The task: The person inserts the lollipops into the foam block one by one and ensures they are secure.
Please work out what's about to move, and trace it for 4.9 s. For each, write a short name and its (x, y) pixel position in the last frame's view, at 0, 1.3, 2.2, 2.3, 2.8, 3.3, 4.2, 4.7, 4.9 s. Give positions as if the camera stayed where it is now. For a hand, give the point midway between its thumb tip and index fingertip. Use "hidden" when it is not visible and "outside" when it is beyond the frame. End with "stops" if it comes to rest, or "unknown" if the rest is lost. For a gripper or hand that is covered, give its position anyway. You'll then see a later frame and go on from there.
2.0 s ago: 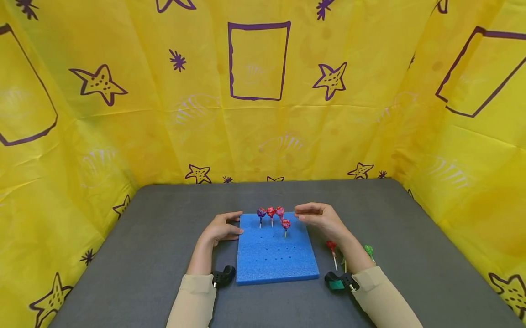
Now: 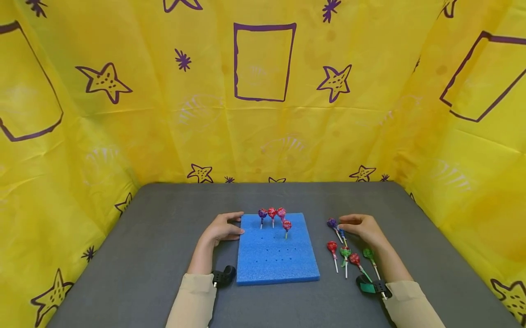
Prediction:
blue and white lollipop: (341, 228) (344, 224) (341, 210) (338, 209) (326, 206) (314, 202) (292, 199) (281, 209) (279, 213)
right hand: (338, 223) (340, 224) (337, 210) (335, 209) (322, 206) (310, 203) (288, 201) (277, 212) (275, 215)

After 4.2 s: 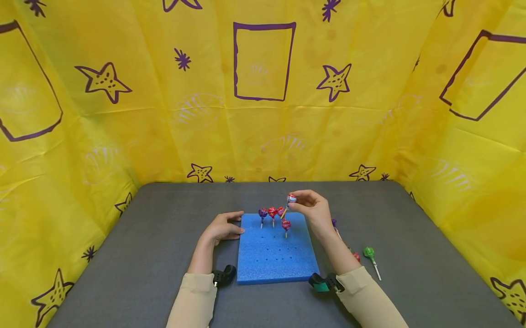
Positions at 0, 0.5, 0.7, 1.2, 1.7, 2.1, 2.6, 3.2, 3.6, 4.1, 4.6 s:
blue and white lollipop: (292, 199) (281, 209) (279, 213) (277, 217) (275, 221) stops
right hand: (288, 201) (277, 211) (275, 215) (273, 220) (270, 224) (270, 226) (270, 226) (273, 222) (285, 214) (313, 204) (329, 209)

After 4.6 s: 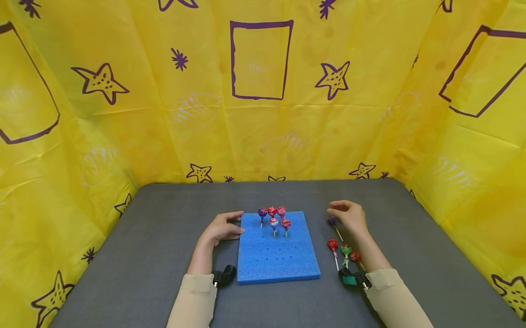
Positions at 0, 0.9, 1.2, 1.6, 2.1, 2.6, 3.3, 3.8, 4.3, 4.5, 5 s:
purple lollipop: (332, 220) (333, 221) (333, 219) (334, 218) (335, 210) (335, 203) (327, 197) (314, 194) (300, 191) (292, 193) (277, 199)
right hand: (329, 207) (328, 220) (328, 221) (330, 218) (333, 208) (334, 202) (325, 195) (313, 192) (299, 191) (291, 193) (274, 198)

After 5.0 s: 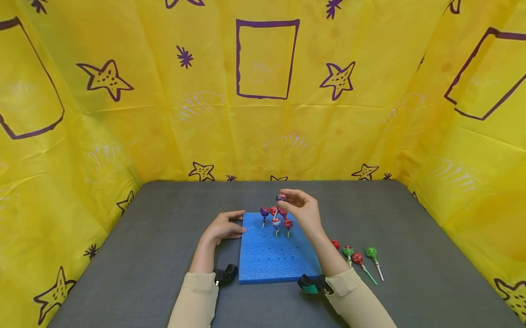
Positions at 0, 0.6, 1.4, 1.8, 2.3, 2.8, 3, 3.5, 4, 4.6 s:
purple lollipop: (281, 199) (272, 207) (267, 216) (267, 218) stops
right hand: (277, 198) (268, 207) (262, 217) (263, 219) (260, 223) (260, 224) (260, 223) (263, 220) (274, 211) (307, 201)

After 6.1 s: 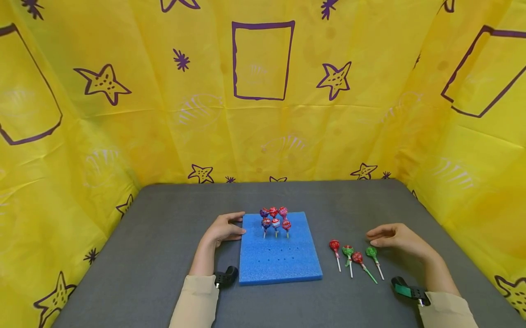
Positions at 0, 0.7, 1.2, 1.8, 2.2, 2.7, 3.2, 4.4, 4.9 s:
green lollipop: (371, 251) (370, 251) (370, 250) (366, 233) (357, 221) (343, 214) (326, 216) (302, 229) (301, 231)
right hand: (370, 241) (369, 251) (368, 252) (364, 233) (355, 222) (340, 216) (324, 218) (298, 230) (297, 232)

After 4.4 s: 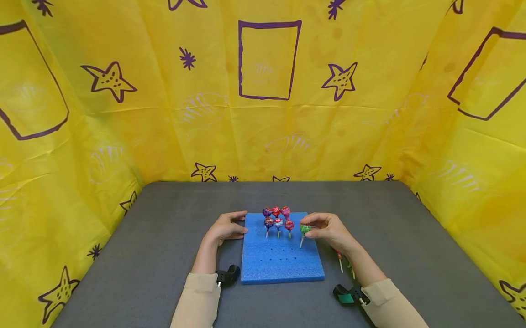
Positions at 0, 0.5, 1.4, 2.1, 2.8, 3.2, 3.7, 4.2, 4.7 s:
right hand: (301, 231) (300, 233) (300, 242) (301, 239) (320, 227) (334, 226) (338, 234) (336, 241) (336, 245)

